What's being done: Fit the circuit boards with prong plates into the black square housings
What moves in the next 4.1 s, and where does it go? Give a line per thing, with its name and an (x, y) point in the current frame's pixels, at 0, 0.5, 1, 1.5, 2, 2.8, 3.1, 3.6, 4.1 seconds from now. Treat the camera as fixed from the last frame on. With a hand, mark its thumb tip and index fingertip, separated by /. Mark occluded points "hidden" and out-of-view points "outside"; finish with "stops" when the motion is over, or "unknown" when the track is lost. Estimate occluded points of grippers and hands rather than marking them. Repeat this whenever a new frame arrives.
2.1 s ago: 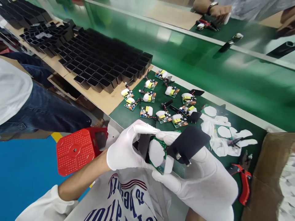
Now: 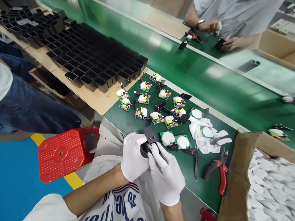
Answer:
black square housing: (147, 149) (150, 148) (153, 150) (152, 149) (162, 145) (155, 146) (155, 144) (169, 140) (154, 144)
circuit board with prong plate: (151, 145) (153, 145) (156, 146) (155, 145) (171, 143) (154, 138) (154, 137) (161, 125) (152, 137)
left hand: (149, 148)/(149, 139) (149, 144)/(150, 139) (149, 144)/(150, 137) (147, 145)/(151, 135) (139, 154)/(138, 131) (132, 145)/(136, 134) (132, 145)/(137, 135) (132, 144)/(136, 135) (144, 147)/(143, 133)
right hand: (154, 153)/(152, 144) (154, 150)/(152, 142) (153, 149)/(159, 143) (153, 150)/(155, 144) (162, 149)/(162, 145) (152, 145)/(152, 138) (151, 145)/(152, 137) (167, 145)/(164, 128) (154, 146)/(154, 139)

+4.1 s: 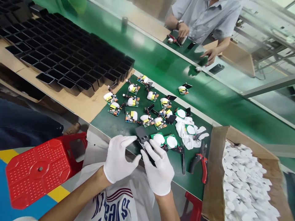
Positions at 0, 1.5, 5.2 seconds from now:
black square housing: (146, 148) (145, 153) (161, 54)
circuit board with prong plate: (144, 141) (151, 149) (163, 47)
circuit board with prong plate: (183, 90) (183, 90) (160, 145)
left hand: (136, 151)/(135, 138) (141, 148)/(140, 139) (114, 128)/(117, 131)
right hand: (145, 149)/(146, 143) (148, 153)/(144, 145) (156, 148)/(166, 141)

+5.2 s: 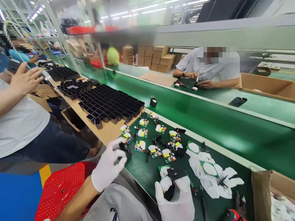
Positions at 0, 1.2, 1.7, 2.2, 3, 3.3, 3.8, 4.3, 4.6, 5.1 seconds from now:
black square housing: (124, 151) (140, 176) (140, 182) (139, 182) (137, 182) (135, 179) (135, 179) (137, 180) (136, 181) (135, 179)
circuit board with prong plate: (167, 183) hidden (155, 194) (150, 191) (148, 191) (146, 191) (144, 187) (146, 189) (147, 190) (145, 188)
left hand: (121, 153)/(123, 155) (135, 185)/(145, 159) (137, 194)/(149, 165) (137, 194)/(148, 165) (137, 196)/(145, 164) (139, 193)/(145, 161) (140, 198)/(143, 162) (136, 192)/(144, 165) (136, 195)/(143, 165) (138, 198)/(142, 164)

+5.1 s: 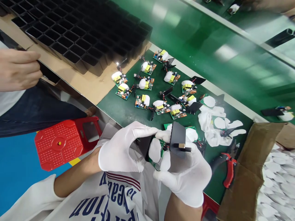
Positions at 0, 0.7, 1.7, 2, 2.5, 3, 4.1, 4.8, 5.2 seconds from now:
black square housing: (145, 147) (143, 147) (143, 150) (142, 149) (142, 149) (143, 148) (143, 144) (145, 145) (138, 148)
circuit board with prong plate: (157, 152) (153, 151) (154, 154) (154, 155) (154, 153) (153, 152) (149, 146) (152, 147) (151, 151)
left hand: (147, 161)/(159, 131) (149, 163)/(157, 130) (146, 168)/(158, 134) (145, 166)/(157, 134) (144, 164)/(157, 132) (146, 165)/(158, 130) (143, 150)/(153, 129) (148, 159)/(154, 126) (135, 156)/(153, 131)
right hand: (144, 169)/(168, 139) (138, 165)/(155, 144) unknown

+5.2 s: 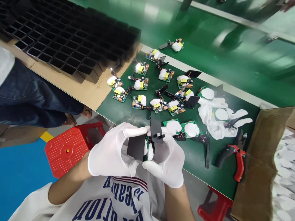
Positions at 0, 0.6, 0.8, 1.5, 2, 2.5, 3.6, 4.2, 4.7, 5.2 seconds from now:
black square housing: (136, 147) (146, 156) (147, 154) (160, 157) (156, 158) (153, 155) (151, 152) (150, 150) (150, 149) (152, 151)
circuit board with prong plate: (149, 149) (163, 160) (167, 158) (193, 175) (179, 171) (171, 165) (167, 160) (163, 158) (160, 154) (174, 164)
left hand: (136, 156)/(148, 130) (139, 164)/(159, 144) (141, 164)/(157, 144) (154, 165)/(174, 142) (155, 170)/(172, 144) (153, 169)/(166, 141) (153, 170)/(163, 139) (154, 172)/(160, 137) (155, 168)/(158, 136) (150, 162)/(163, 138)
right hand: (136, 164)/(148, 134) (151, 175)/(159, 140) (164, 174)/(164, 138) (190, 203)/(203, 155) (167, 189)/(189, 152) (161, 185)/(178, 156) (155, 175)/(168, 169) (152, 166)/(164, 162) (148, 157)/(160, 145) (164, 178)/(181, 149)

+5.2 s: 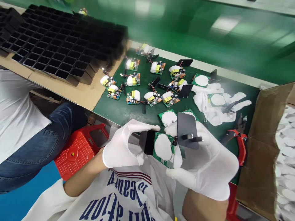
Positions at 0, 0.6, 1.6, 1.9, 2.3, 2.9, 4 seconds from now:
black square housing: (147, 142) (145, 144) (144, 142) (148, 144) (146, 137) (133, 124) (145, 127)
circuit board with prong plate: (165, 149) (156, 148) (152, 145) (153, 145) (150, 138) (139, 120) (148, 120)
left hand: (147, 153)/(154, 127) (149, 156)/(155, 129) (147, 154)/(152, 127) (146, 150)/(152, 127) (148, 144)/(148, 122) (136, 127)/(132, 113) (139, 130)/(134, 117)
right hand: (156, 163)/(170, 134) (148, 162)/(160, 137) (141, 151)/(151, 133) (153, 131)/(154, 129) (158, 131)/(149, 121) (139, 131)/(135, 122) (147, 127)/(146, 120)

